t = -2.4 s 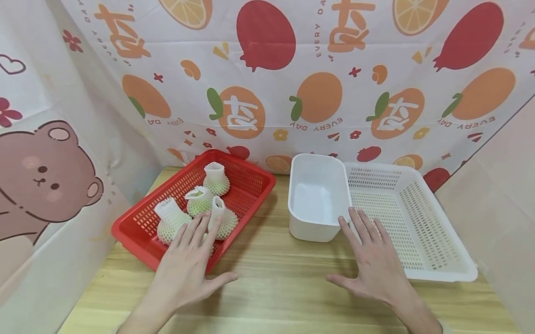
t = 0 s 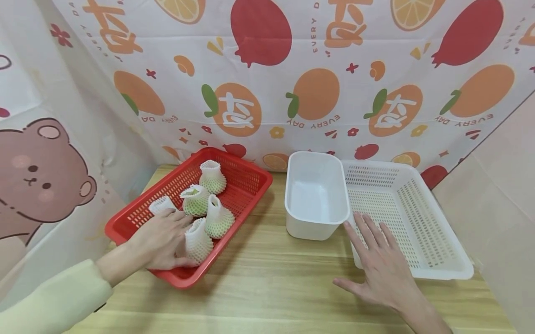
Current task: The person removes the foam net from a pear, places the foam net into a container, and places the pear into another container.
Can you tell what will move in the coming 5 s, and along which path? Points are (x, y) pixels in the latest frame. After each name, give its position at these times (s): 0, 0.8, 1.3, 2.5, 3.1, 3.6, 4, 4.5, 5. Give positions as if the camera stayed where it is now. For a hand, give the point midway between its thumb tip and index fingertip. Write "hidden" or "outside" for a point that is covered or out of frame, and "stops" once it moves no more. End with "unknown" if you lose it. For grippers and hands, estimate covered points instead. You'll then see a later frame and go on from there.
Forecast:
green pear: (199, 247) (200, 251) (200, 251) (198, 243) (211, 245) (231, 261) (243, 271) (261, 285) (271, 292)
white foam net: (198, 240) (202, 243) (205, 245) (203, 235) (216, 238) (236, 252) (247, 263) (265, 277) (274, 285)
left hand: (179, 248) (183, 250) (186, 248) (182, 240) (195, 244) (214, 256) (225, 268) (243, 285) (252, 293)
right hand: (327, 251) (324, 251) (327, 252) (324, 253) (322, 254) (321, 255) (317, 256) (313, 260) (311, 263)

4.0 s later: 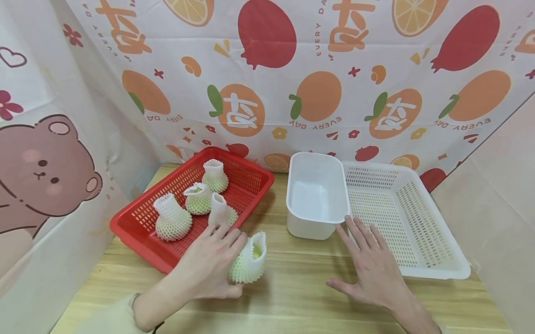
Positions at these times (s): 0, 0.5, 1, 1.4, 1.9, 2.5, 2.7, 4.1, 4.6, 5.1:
green pear: (247, 266) (264, 281) (272, 288) (273, 289) (275, 290) (283, 287) (287, 285) (303, 281) (305, 282) (309, 282)
white foam net: (250, 259) (267, 273) (276, 281) (277, 283) (277, 284) (283, 282) (286, 282) (297, 281) stops
left hand: (228, 264) (245, 281) (253, 289) (254, 292) (256, 292) (266, 287) (269, 285) (282, 284) stops
right hand: (318, 254) (314, 258) (312, 261) (308, 265) (305, 268) (297, 271) (294, 272) (284, 283) (286, 284) (291, 284)

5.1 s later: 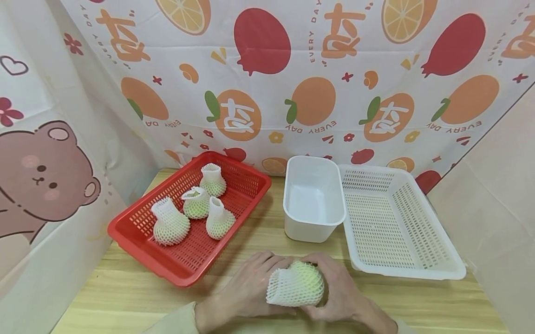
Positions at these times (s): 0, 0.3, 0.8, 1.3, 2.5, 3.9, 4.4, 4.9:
green pear: (306, 284) (313, 281) (315, 278) (312, 276) (302, 277) (292, 276) (295, 276) (297, 277)
white foam net: (295, 285) (302, 282) (303, 278) (302, 277) (299, 278) (291, 277) (294, 277) (295, 279)
right hand: (289, 286) (296, 283) (299, 280) (296, 279) (278, 278) (293, 279) (290, 276) (286, 279)

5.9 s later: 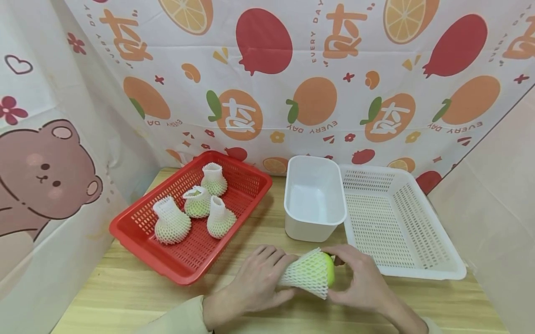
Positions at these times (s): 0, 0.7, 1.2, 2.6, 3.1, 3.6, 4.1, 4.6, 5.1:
green pear: (318, 271) (339, 265) (355, 262) (359, 267) (356, 266) (358, 262) (368, 251) (372, 241) (379, 221)
white foam net: (306, 274) (301, 270) (304, 250) (323, 200) (326, 203) (318, 217) stops
left hand: (282, 275) (276, 273) (275, 253) (296, 202) (301, 200) (301, 199) (297, 207) (290, 219) (284, 239)
right hand: (310, 272) (329, 269) (347, 266) (350, 271) (347, 269) (349, 265) (361, 255) (364, 243) (367, 224)

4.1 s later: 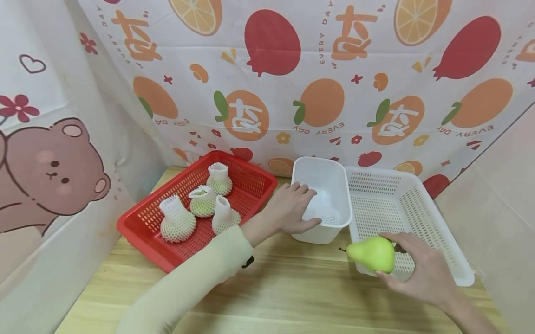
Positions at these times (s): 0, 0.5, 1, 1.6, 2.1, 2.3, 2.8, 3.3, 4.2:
green pear: (374, 254) (379, 245) (385, 225) (386, 207) (375, 199) (371, 200) (366, 202) (368, 207) (372, 211)
left hand: (303, 208) (295, 220) (288, 240) (279, 259) (279, 265) (278, 265) (279, 266) stops
right hand: (366, 258) (370, 246) (373, 227) (375, 209) (362, 201) (357, 200) (353, 201) (357, 206) (363, 204)

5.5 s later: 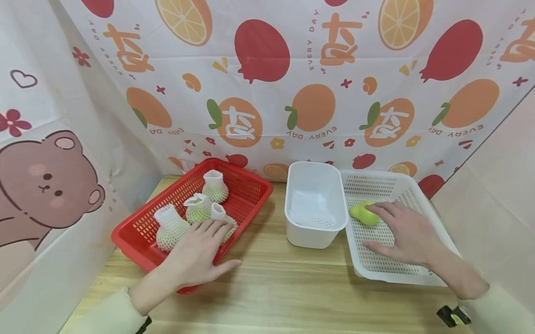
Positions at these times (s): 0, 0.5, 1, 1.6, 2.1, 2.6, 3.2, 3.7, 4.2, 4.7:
pear in white foam net: (223, 220) (223, 220) (223, 220) (223, 220) (227, 220) (232, 215) (236, 216) (238, 217) (236, 217) (233, 214)
left hand: (222, 245) (204, 233) (197, 224) (202, 224) (206, 225) (212, 224) (216, 225) (217, 225) (214, 224) (211, 220)
right hand: (353, 227) (346, 245) (342, 260) (341, 261) (338, 263) stops

